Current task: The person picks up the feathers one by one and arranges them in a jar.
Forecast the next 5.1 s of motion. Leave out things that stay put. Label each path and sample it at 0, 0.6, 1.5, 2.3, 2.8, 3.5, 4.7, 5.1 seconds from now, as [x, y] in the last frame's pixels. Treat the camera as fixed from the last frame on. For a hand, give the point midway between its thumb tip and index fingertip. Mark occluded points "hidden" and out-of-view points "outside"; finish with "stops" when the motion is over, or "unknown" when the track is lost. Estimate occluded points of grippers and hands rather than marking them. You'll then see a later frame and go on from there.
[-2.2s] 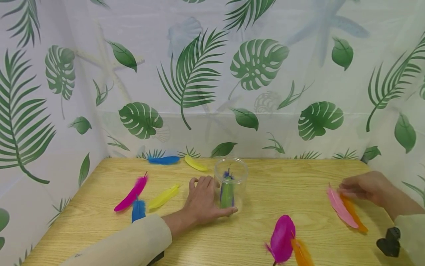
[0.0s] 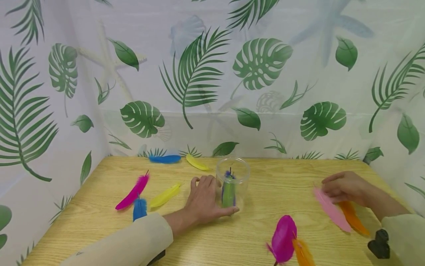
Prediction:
light pink feather: [332, 210] [323, 213] [309, 194] [293, 179] [287, 175] [278, 169] [254, 153] [242, 153]
right hand: [320, 180] [317, 186] [310, 171] [301, 163] [298, 159] [288, 155] [266, 141] [256, 138]

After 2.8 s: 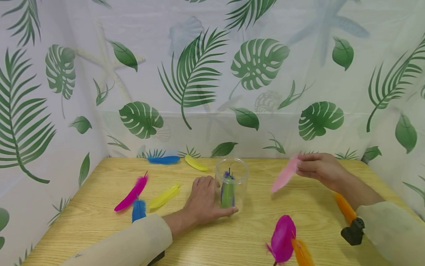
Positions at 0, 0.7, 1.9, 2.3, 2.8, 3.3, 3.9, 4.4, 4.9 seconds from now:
light pink feather: [286, 174] [277, 169] [253, 153] [240, 153] [233, 173] [225, 190] stops
right hand: [296, 159] [286, 155] [265, 141] [255, 138] [252, 139] [262, 143] [277, 152] [294, 157] [314, 163]

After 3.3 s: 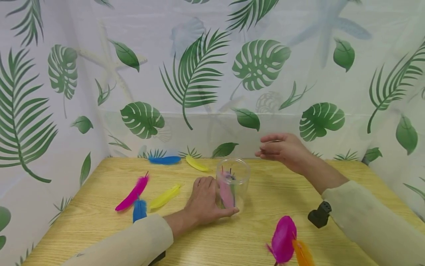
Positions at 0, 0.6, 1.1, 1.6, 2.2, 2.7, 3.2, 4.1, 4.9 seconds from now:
orange feather: [348, 211] [348, 211] [348, 211] [348, 211] [348, 211] [348, 211] [348, 211] hidden [344, 192]
right hand: [263, 143] [278, 153] [295, 158] [315, 163] [338, 170] [340, 182] [339, 185] unknown

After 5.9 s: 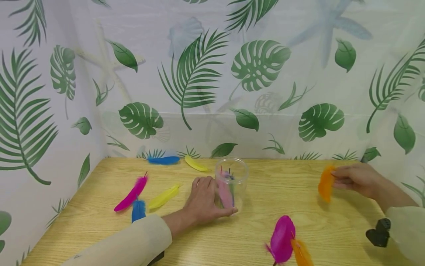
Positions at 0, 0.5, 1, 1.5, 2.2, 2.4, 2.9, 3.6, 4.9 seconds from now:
orange feather: [326, 183] [317, 179] [306, 174] [295, 164] [272, 151] [265, 150] [249, 147] [237, 157] [227, 190]
right hand: [326, 169] [319, 166] [310, 161] [299, 152] [280, 141] [274, 139] [259, 137] [249, 144] [270, 160]

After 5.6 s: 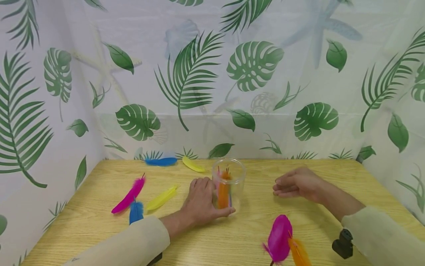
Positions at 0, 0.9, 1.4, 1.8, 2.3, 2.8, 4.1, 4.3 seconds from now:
broad magenta feather: [280, 239] [281, 239] [276, 231] [270, 212] [270, 220] [265, 221] [271, 210] [272, 201]
right hand: [277, 178] [279, 205] [280, 205] [282, 197] [280, 201] [269, 201] [278, 202] [277, 197]

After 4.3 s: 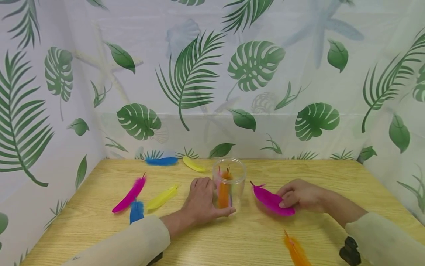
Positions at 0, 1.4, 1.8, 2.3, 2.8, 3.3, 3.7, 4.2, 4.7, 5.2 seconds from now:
broad magenta feather: [272, 201] [254, 141] [236, 145] [233, 145] [231, 152] [234, 148] [236, 147] [233, 167] [232, 169] [223, 191]
right hand: [278, 197] [251, 145] [237, 151] [234, 151] [233, 150] [236, 145] [238, 144] [237, 148] [237, 147] [239, 145]

